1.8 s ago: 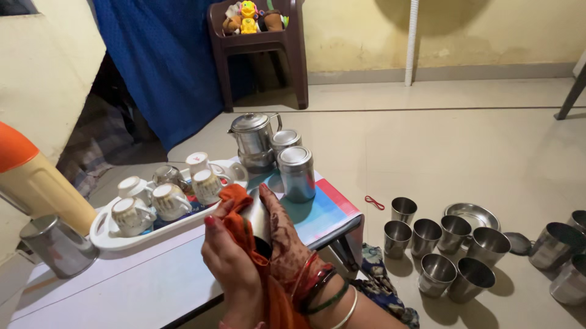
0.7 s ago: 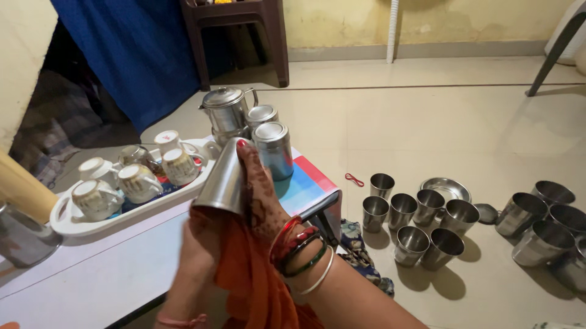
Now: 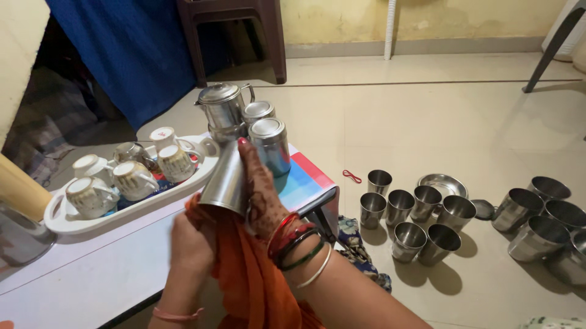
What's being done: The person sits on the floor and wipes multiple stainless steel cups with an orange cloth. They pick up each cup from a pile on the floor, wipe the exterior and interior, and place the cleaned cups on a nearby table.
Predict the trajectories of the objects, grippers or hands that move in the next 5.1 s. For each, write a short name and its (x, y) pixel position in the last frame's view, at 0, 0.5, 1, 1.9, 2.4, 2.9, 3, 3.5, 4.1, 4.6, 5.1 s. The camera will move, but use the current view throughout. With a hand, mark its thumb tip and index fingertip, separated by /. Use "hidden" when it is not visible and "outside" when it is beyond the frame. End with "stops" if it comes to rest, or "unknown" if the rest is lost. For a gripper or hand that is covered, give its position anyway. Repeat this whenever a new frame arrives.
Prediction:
orange cloth: (249, 272) (242, 271) (202, 249) (255, 299) (242, 282) (248, 291) (247, 290) (181, 254) (225, 247) (232, 261) (225, 285)
stainless steel cup: (226, 183) (224, 169) (219, 183) (209, 198) (197, 180) (183, 180) (189, 166) (190, 204) (218, 192) (215, 190) (209, 198)
left hand: (209, 202)/(210, 205) (220, 214)/(226, 208) (174, 196)/(168, 189) (234, 213)/(234, 203) (193, 194)/(197, 192) (195, 193)/(203, 194) (220, 207)/(219, 194) (131, 220)/(123, 184) (223, 218)/(221, 189) (230, 224)/(198, 190) (214, 223)/(212, 189)
right hand: (245, 142)/(226, 153) (239, 149)/(215, 169) (246, 164)/(210, 188) (192, 189)/(224, 169) (204, 179)/(183, 196) (191, 195)/(172, 207) (192, 214)/(177, 184) (215, 207)/(229, 158) (238, 165)/(215, 170) (223, 171)/(226, 170) (224, 173)/(217, 187)

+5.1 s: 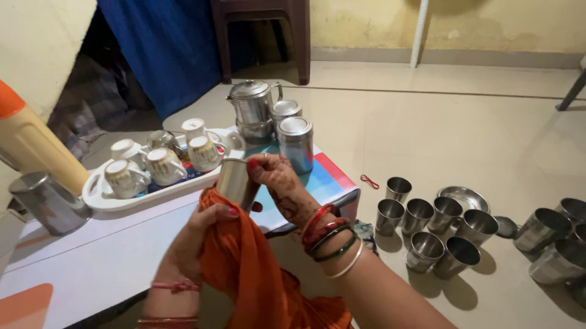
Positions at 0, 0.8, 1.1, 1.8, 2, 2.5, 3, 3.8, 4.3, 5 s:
orange cloth: (245, 270) (262, 285) (260, 279) (246, 251) (241, 249) (240, 254) (237, 299) (249, 291) (248, 293) (255, 278)
stainless steel cup: (235, 186) (240, 185) (237, 181) (237, 165) (244, 171) (241, 211) (211, 226) (240, 204) (240, 202) (237, 188)
left hand: (240, 209)/(238, 178) (252, 214)/(234, 186) (231, 204)/(238, 179) (188, 176)/(202, 200) (188, 168)/(197, 186) (218, 212)/(231, 191) (192, 228)/(202, 220) (220, 201)/(216, 192) (219, 203)/(221, 192) (233, 195)/(241, 186)
right hand: (251, 164)/(244, 176) (242, 168)/(246, 176) (247, 159)/(240, 173) (234, 174)/(224, 178) (237, 194)/(243, 158) (226, 237)/(216, 209) (212, 253)/(200, 187) (244, 211)/(230, 178) (245, 210)/(229, 177) (239, 211)/(246, 155)

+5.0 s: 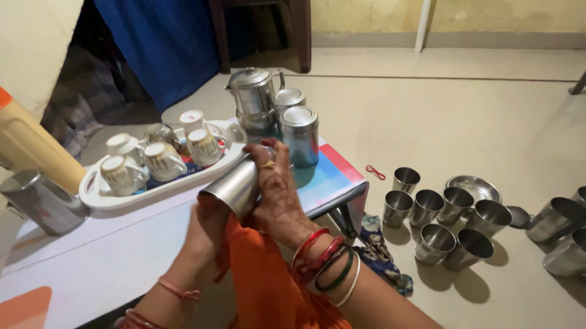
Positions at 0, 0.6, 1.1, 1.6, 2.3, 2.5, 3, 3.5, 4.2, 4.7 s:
orange cloth: (259, 279) (252, 255) (269, 296) (272, 314) (275, 309) (274, 320) (271, 315) (274, 308) stops
stainless steel cup: (238, 185) (258, 189) (246, 196) (247, 196) (261, 186) (255, 194) (252, 191) (254, 185) (250, 193) (256, 187)
left hand: (235, 192)/(243, 182) (233, 189)/(212, 170) (248, 225)/(250, 227) (255, 207)/(258, 198) (256, 186)/(259, 175) (262, 195)/(263, 184) (263, 200)/(264, 189) (257, 193)/(260, 183) (263, 209)/(262, 197) (256, 196)/(259, 185)
right hand: (241, 209)/(247, 149) (296, 170)/(269, 183) (269, 171)/(253, 175) (272, 168)/(241, 176) (275, 167)/(246, 177) (254, 177)/(243, 190) (251, 178)/(238, 191) (262, 173)/(235, 181) (253, 185)/(242, 188) (264, 173)/(237, 189)

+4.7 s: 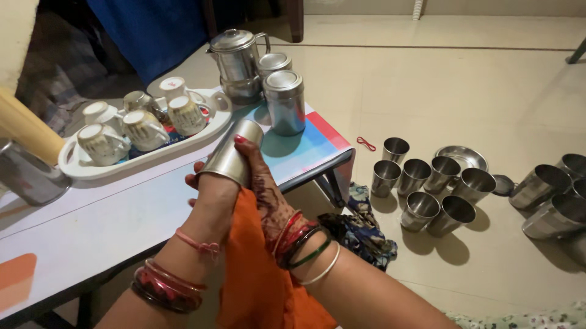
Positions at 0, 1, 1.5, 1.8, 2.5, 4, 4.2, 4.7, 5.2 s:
orange cloth: (256, 274) (253, 248) (213, 212) (238, 223) (230, 236) (249, 247) (238, 254) (244, 254) (246, 257)
stainless steel cup: (232, 155) (239, 122) (223, 163) (233, 164) (227, 165) (236, 154) (220, 158) (235, 156) (228, 161)
left hand: (238, 168)/(241, 157) (215, 187)/(223, 177) (197, 160)/(184, 146) (232, 187)/(219, 161) (231, 196)/(223, 140) (245, 181)/(242, 127) (210, 171)/(229, 150) (237, 186)/(232, 126) (223, 203)/(216, 125)
right hand: (239, 140)/(213, 158) (213, 149)/(235, 123) (232, 164)/(237, 137) (245, 165)/(242, 147) (232, 150)/(225, 143) (247, 131)/(242, 134) (241, 129)/(235, 138) (244, 128)/(246, 147) (218, 154)/(220, 167)

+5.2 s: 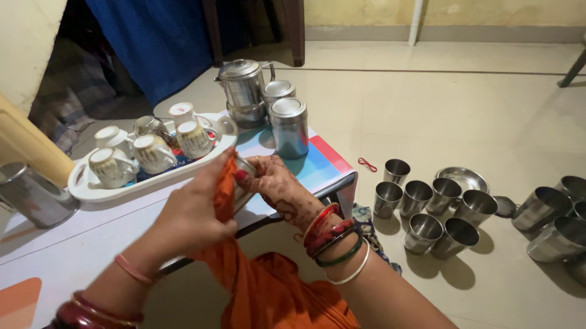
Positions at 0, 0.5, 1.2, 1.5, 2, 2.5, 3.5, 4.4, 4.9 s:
orange cloth: (256, 279) (224, 259) (236, 270) (231, 271) (227, 267) (234, 269) (234, 275) (234, 258) (340, 235)
stainless steel cup: (240, 183) (206, 162) (225, 156) (200, 175) (131, 149) (8, 212) outside stops
left hand: (234, 223)/(229, 148) (160, 160)/(190, 150) (197, 193)/(190, 182) (204, 194)/(202, 173) (176, 161)/(146, 135) (52, 221)/(16, 228) (58, 190)/outside (229, 197)/(235, 188) (347, 178)/(352, 163)
right hand: (231, 176)/(231, 188) (221, 174)/(217, 162) (261, 154)/(237, 153) (244, 159)/(218, 173) (209, 182)/(190, 190) (191, 249)/(189, 222) (187, 249)/(186, 222) (269, 181)/(254, 185) (409, 173)/(421, 169)

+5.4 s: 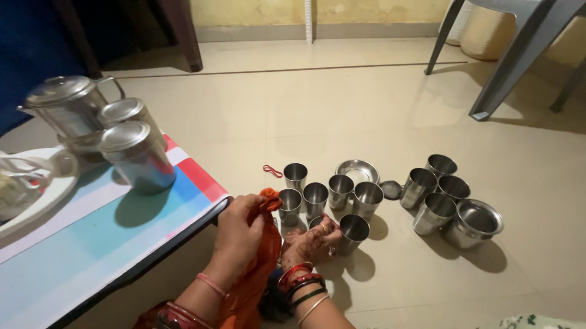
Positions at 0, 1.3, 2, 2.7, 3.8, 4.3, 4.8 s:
orange cloth: (256, 265) (234, 235) outside outside outside outside outside
stainless steel cup: (352, 234) (301, 164) (90, 214) outside outside outside outside
left hand: (261, 214)/(261, 198) (235, 170)/(232, 157) (91, 212)/(90, 195) (28, 265)/(52, 235) (5, 242)/outside (19, 241)/(37, 220) (47, 256)/(59, 240)
right hand: (297, 227)/(326, 214) (274, 167)/(294, 173) (57, 243)/(100, 155) (19, 237)/(12, 240) outside (22, 243)/outside (16, 254)/(27, 265)

